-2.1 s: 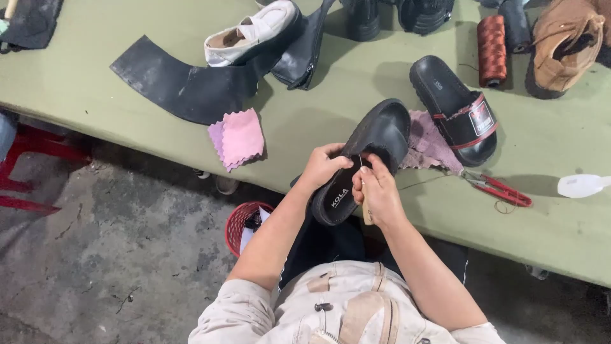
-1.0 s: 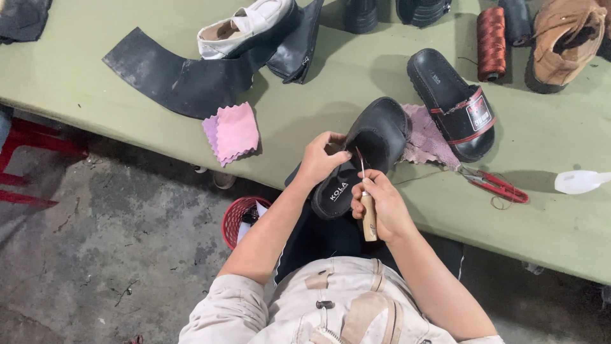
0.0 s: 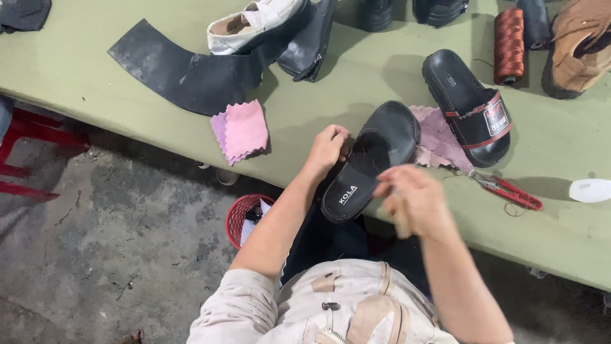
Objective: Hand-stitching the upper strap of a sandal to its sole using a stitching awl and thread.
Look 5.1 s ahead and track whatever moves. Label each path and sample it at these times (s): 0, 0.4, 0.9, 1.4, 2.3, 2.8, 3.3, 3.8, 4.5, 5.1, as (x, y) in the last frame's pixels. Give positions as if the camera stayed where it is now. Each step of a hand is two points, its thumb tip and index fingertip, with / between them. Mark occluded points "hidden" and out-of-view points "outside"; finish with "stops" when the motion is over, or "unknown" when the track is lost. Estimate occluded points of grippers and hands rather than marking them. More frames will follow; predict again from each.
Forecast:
wooden-handled stitching awl: (401, 210) (423, 195) (452, 176) stops
thin brown stitching thread: (369, 164) (375, 165) (370, 165) (381, 161) (363, 157) (360, 153) (361, 153) (362, 155) (363, 167) (365, 162)
left hand: (345, 134)/(350, 138) (355, 137)/(355, 139) (348, 134)/(354, 131) (349, 139)/(349, 145) (351, 141)/(353, 146) stops
right hand: (394, 176)/(383, 175) (413, 158)/(421, 156) (384, 188)/(392, 187) (441, 196)/(436, 192) (361, 170)/(373, 164) (366, 160)/(367, 160) (375, 152)/(370, 156) (373, 153)/(366, 161) (380, 190)/(384, 187) (378, 183)/(382, 182)

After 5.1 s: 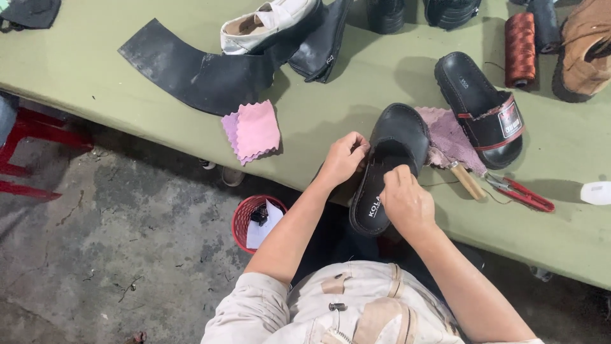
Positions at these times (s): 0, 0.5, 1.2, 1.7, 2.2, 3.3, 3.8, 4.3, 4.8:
thin brown stitching thread: (376, 164) (373, 168) (377, 162) (375, 162) (372, 163) (369, 166) (373, 169) (374, 168) (386, 182)
left hand: (364, 147)/(366, 150) (365, 147)/(366, 150) (368, 174)/(368, 168) (369, 168)/(373, 164) (371, 167)/(371, 162) (355, 161)/(350, 163) (360, 165)/(354, 167) (359, 160)/(358, 163) (348, 165)/(357, 150)
right hand: (389, 185)/(393, 184) (383, 186)/(382, 194) (391, 158)/(390, 156) (378, 165)/(382, 164) (375, 165)/(376, 165) (337, 233)/(335, 229) (335, 240)/(325, 230) (389, 184)/(387, 171) (421, 238)/(416, 241)

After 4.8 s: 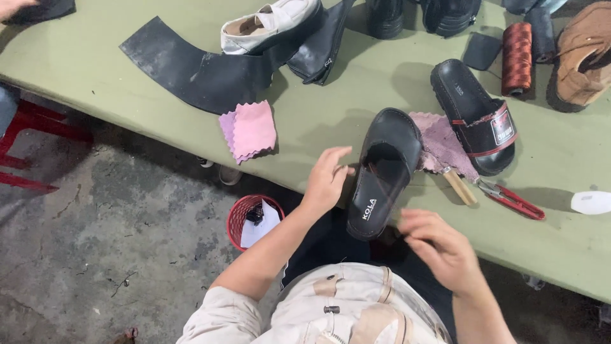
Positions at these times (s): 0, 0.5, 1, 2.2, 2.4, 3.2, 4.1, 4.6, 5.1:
thin brown stitching thread: (379, 183) (386, 173) (374, 162) (354, 158) (356, 167) (364, 163) (387, 176) (383, 174) (352, 164)
left hand: (343, 167)/(352, 152) (349, 156)/(351, 159) (353, 155)/(351, 156) (342, 158)/(343, 160) (351, 168)/(339, 171) (360, 154)/(350, 162) (350, 156)/(346, 160) (346, 156)/(339, 163) (338, 156)/(331, 156)
right hand: (411, 240)/(406, 243) (539, 266)/(537, 267) (387, 194)/(392, 173) (398, 172)/(402, 172) (390, 175)/(403, 173) (408, 173)/(410, 170) (441, 167)/(431, 178) (436, 168)/(426, 173) (388, 181)/(395, 165)

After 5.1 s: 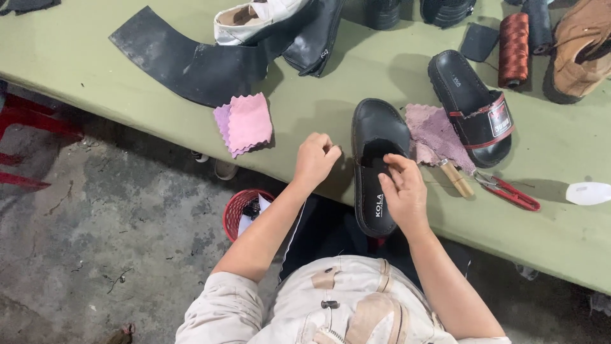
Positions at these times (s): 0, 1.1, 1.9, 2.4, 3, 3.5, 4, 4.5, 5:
thin brown stitching thread: (347, 158) (358, 164) (337, 150) (336, 148) (338, 149) (339, 150) (347, 156) (345, 148) (351, 154)
left hand: (333, 149)/(327, 149) (354, 161)/(354, 162) (349, 171)/(342, 170) (343, 173)/(344, 167) (345, 170)/(344, 163) (361, 181)/(349, 168) (363, 177)/(351, 169) (361, 174)/(350, 169) (346, 163)/(349, 154)
right hand: (383, 174)/(390, 159) (381, 178)/(392, 158) (365, 175)/(368, 165) (353, 166)/(365, 162) (370, 165)/(368, 162) (365, 166)/(365, 162) (361, 166)/(356, 165) (362, 166)/(363, 166) (375, 167)/(371, 159)

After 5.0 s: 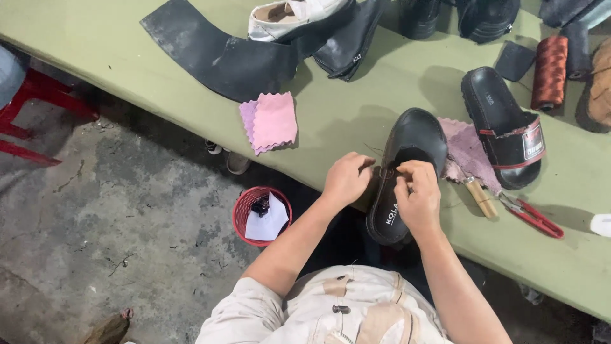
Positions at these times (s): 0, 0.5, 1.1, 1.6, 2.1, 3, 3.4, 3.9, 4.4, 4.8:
black KOLA slide sandal: (406, 171) (407, 173) (408, 174) (408, 175) (408, 175) (408, 175) (407, 178) (404, 182) stops
thin brown stitching thread: (376, 162) (380, 162) (384, 166) (379, 166) (381, 169) (384, 156) (383, 162) (379, 167) (381, 180) (376, 176)
left hand: (370, 171)/(373, 163) (380, 170)/(376, 168) (381, 170)/(375, 169) (368, 164)/(365, 171) (375, 172)/(373, 171) (378, 151)/(380, 154) (376, 157)/(377, 155) (370, 160)/(377, 156) (379, 182)/(375, 179) (374, 176)/(373, 179)
right hand: (402, 178)/(399, 171) (394, 176)/(399, 167) (402, 175)/(401, 166) (401, 174)/(402, 162) (399, 175)/(400, 163) (397, 179)/(404, 173) (403, 178)/(405, 166) (405, 181)/(402, 172) (404, 189)/(401, 186) (397, 191)/(395, 185)

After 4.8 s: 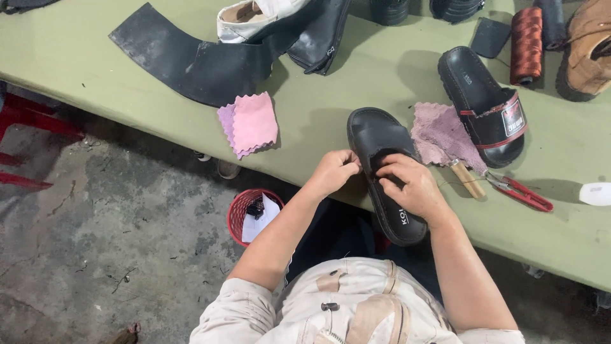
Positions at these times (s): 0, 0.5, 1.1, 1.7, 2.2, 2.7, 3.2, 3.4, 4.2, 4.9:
left hand: (358, 167)/(357, 171) (354, 166)/(356, 167) (354, 162)/(356, 162) (350, 163)/(349, 166) (355, 165)/(354, 168) (352, 163)/(350, 166) (346, 164)/(346, 166) (346, 164)/(345, 165) (344, 167)/(344, 166) (345, 158)/(344, 157)
right hand: (381, 180)/(378, 175) (372, 177)/(373, 168) (373, 177)/(373, 168) (373, 177)/(373, 168) (372, 177)/(373, 167) (371, 177)/(372, 167) (370, 177)/(372, 168) (371, 177)/(374, 169) (372, 177)/(375, 160) (371, 177)/(375, 161)

